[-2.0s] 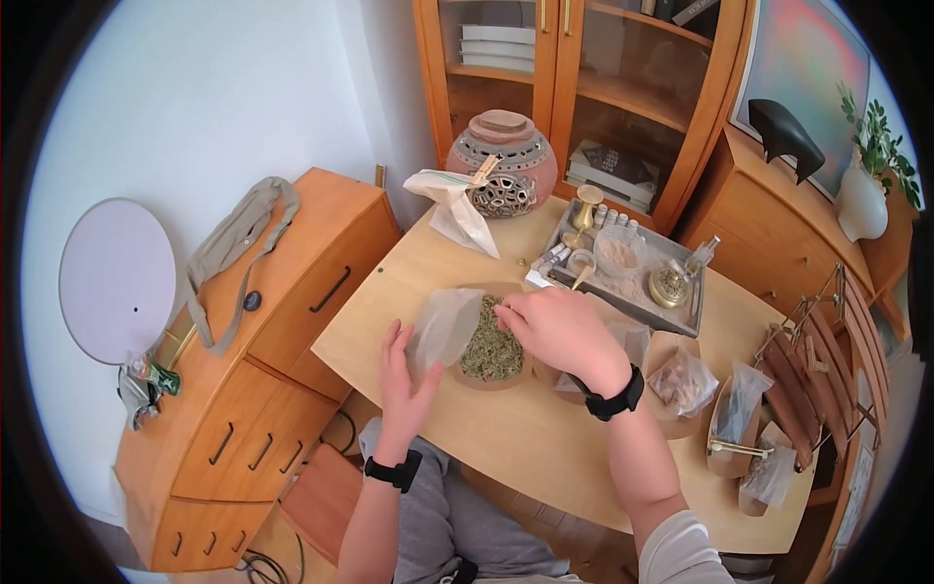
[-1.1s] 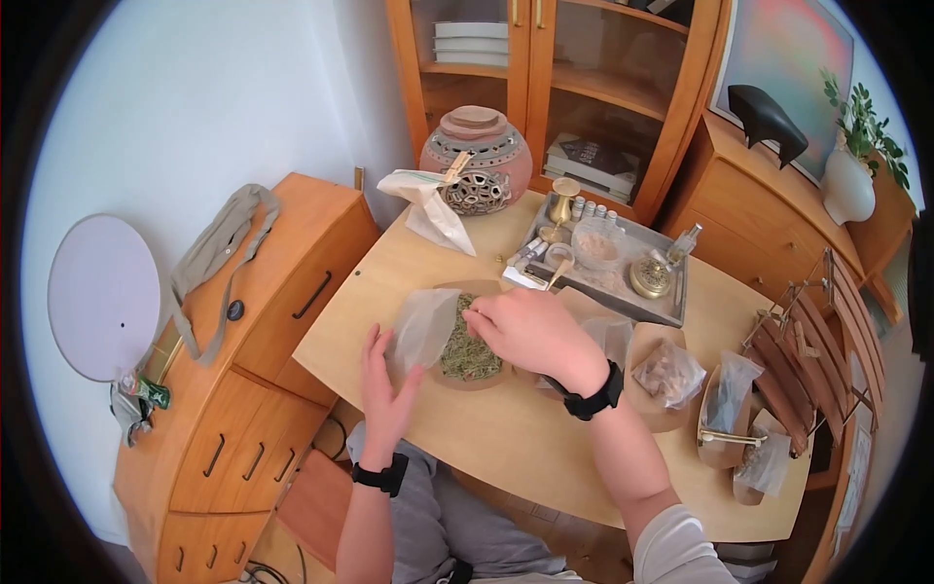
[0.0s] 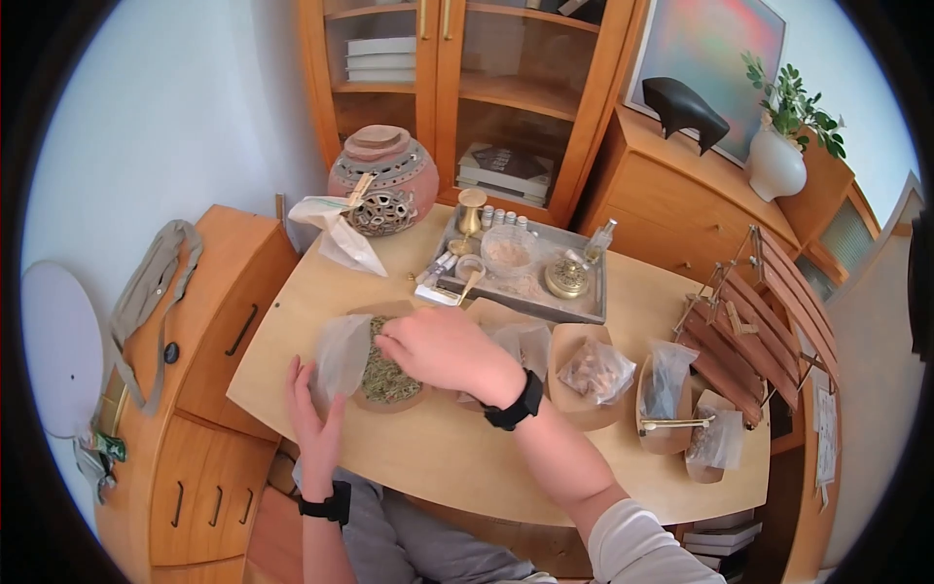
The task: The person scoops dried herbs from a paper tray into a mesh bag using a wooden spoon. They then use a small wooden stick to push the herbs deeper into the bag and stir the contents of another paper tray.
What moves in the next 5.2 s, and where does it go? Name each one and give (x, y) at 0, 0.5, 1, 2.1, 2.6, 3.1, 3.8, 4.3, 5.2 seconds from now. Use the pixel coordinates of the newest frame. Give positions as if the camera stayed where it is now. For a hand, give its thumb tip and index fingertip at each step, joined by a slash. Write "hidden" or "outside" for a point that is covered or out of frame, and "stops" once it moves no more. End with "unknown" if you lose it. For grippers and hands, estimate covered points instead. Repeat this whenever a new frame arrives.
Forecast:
paper tray of dried herbs: (387, 366) (387, 366) (387, 366) (387, 366) (387, 366) (383, 362) (374, 377) (337, 393) (297, 420)
white mesh bag for herbs: (341, 358) (342, 360) hidden (340, 358) (334, 367) (333, 367) (325, 382) (289, 398) (254, 430)
thin brass stick: hidden hidden hidden (420, 328) (450, 382) (460, 408) (489, 411) (485, 406) (367, 384)
paper tray holding a mesh pouch: (506, 333) (506, 333) (506, 333) (506, 333) (506, 333) (506, 333) (506, 333) (483, 367) (350, 335)
mesh pouch with brown filling: (522, 349) (522, 349) (522, 349) (522, 349) (522, 349) (522, 349) (522, 349) (500, 371) (353, 334)
right hand: (382, 339)/(400, 347) (394, 318)/(406, 329) (399, 316)/(411, 331) (429, 316)/(427, 321) (481, 387)/(476, 388) (486, 430)/(481, 419) (503, 402)/(499, 408) (502, 407)/(497, 420) (373, 377)/(377, 388)

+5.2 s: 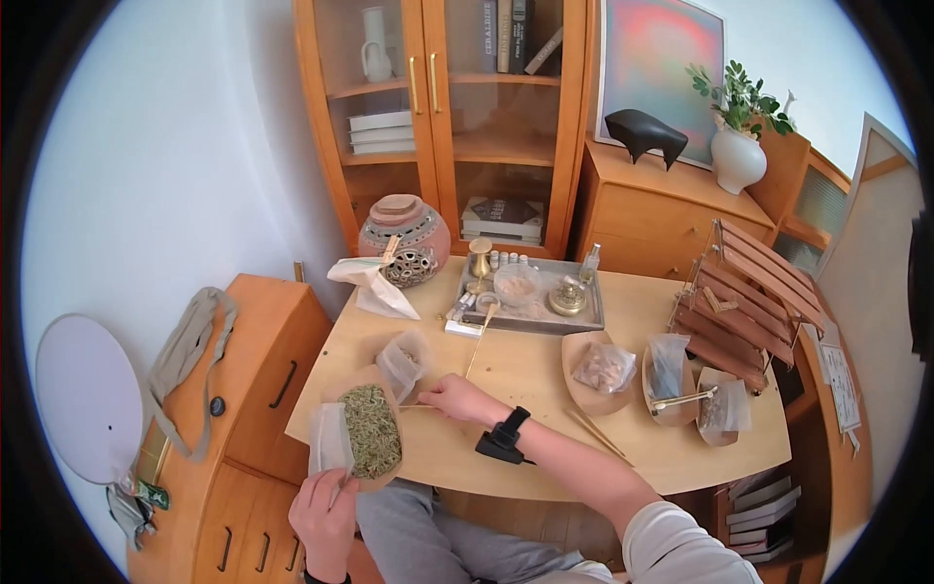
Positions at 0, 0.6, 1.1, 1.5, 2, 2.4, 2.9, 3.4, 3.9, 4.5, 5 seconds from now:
paper tray of dried herbs: (366, 429) (531, 390) stops
white mesh bag for herbs: (330, 441) (485, 398) (494, 390) (489, 393) stops
thin brass stick: (414, 406) (600, 374) (567, 402) (550, 388) (566, 380) (578, 373) (589, 383) (569, 375) stops
small long-handled brass spoon: (680, 403) (680, 403) (680, 403) (680, 403) (680, 403) (680, 403) (680, 403) (659, 406) (665, 409) (577, 395) (579, 412)
left hand: (351, 489)/(351, 485) (510, 447)/(511, 438) (511, 431)/(516, 413) (493, 427)/(468, 392) (492, 435)/(458, 399) (489, 435)/(459, 401) (481, 432)/(453, 403) unknown
right hand: (421, 396)/(424, 408) (620, 372)/(615, 371) (587, 398)/(587, 397) (552, 394)/(547, 393) (568, 362)/(563, 370) (567, 384)/(558, 382) (617, 411)/(608, 396) (664, 392)/(660, 386) (683, 394)/(683, 395) (602, 399)/(595, 395) (581, 411)/(573, 409)

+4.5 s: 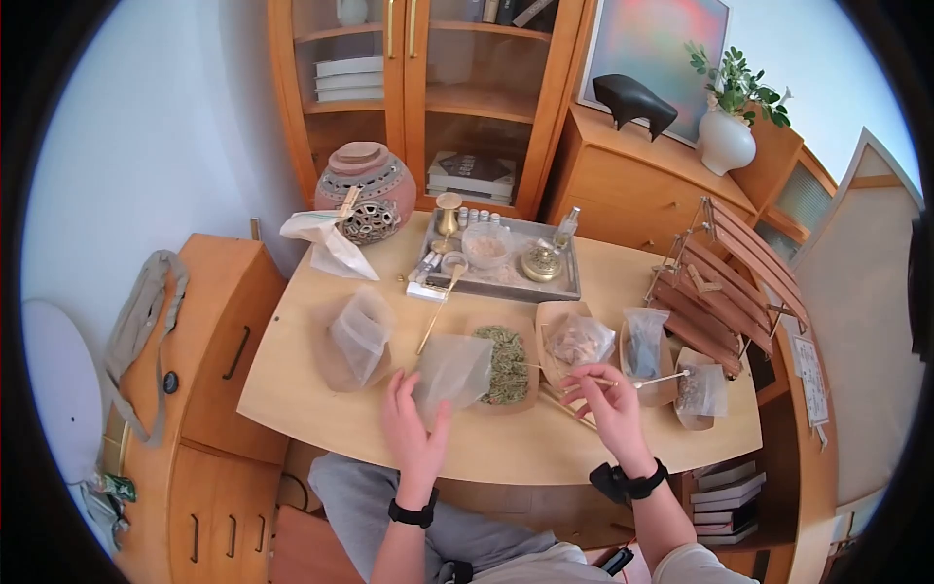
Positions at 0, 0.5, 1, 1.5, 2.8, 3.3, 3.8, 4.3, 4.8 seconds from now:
small long-handled brass spoon: (552, 371) (554, 388) (546, 378) (535, 376) (534, 376) (527, 368) (540, 374) (537, 374) (536, 367)
right hand: (584, 379)/(575, 374) (558, 390)/(549, 387) (559, 375)/(549, 373) (555, 374)/(538, 374) (553, 371)/(535, 373) (558, 368)/(538, 365) (566, 373)/(553, 371) (553, 370)/(534, 371) (565, 365)/(543, 363)

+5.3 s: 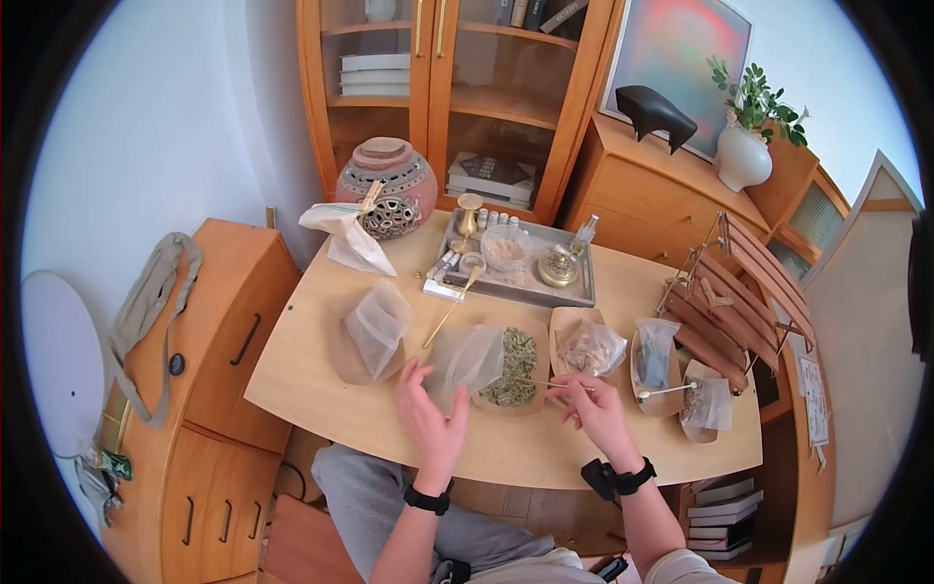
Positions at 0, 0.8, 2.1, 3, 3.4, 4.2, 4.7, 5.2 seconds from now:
small long-handled brass spoon: (552, 384) (539, 371) (533, 371) (551, 372) (534, 367) (553, 368) (538, 364) (555, 357)

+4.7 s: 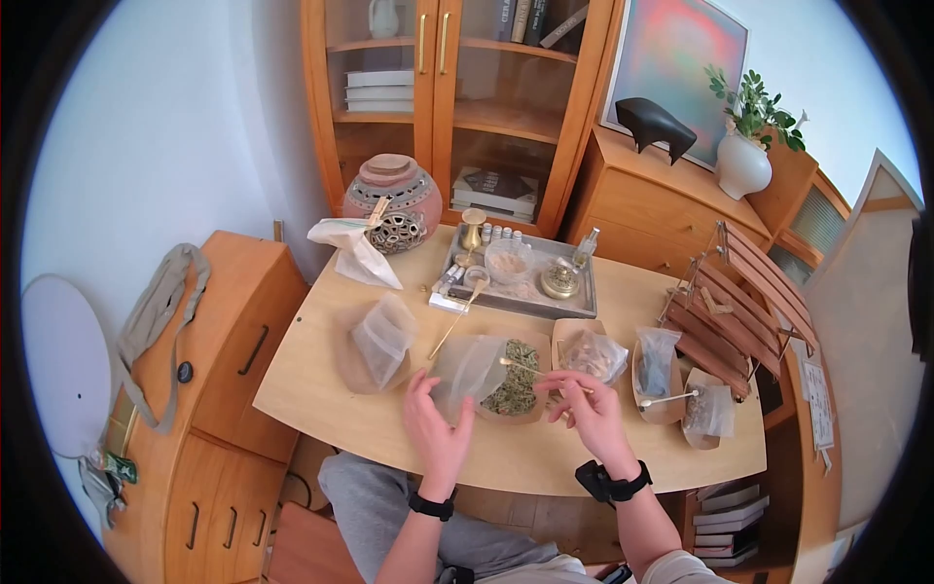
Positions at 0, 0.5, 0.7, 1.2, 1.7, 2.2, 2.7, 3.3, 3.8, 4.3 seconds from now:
small long-handled brass spoon: (540, 374) (556, 367) (532, 380) (526, 389) (527, 392) (553, 377) (552, 373) (556, 378) (544, 383) (545, 383)
right hand: (566, 380)/(547, 377) (583, 379)/(564, 373) (550, 395)/(533, 385) (544, 407)/(530, 396) (549, 409)/(534, 402) (569, 378)/(557, 378) (580, 377)/(561, 377) (580, 379)/(561, 380) (566, 382)/(545, 384) (579, 385)/(555, 384)

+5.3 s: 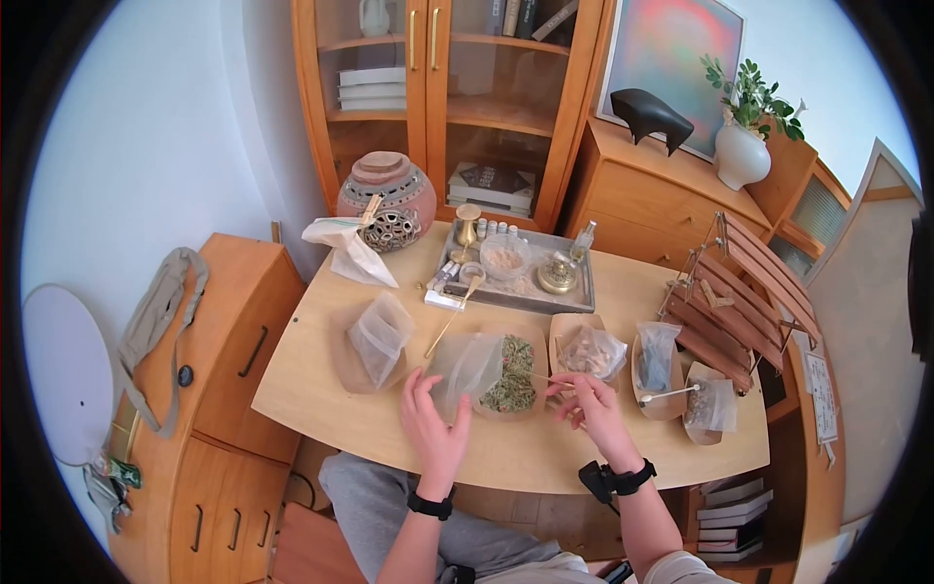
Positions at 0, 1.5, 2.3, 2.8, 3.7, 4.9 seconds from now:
right hand: (576, 377)/(552, 380) (583, 380)/(558, 384) (557, 380)/(539, 384) (578, 376)/(554, 378) (555, 373)/(537, 374) (553, 372)/(536, 372)

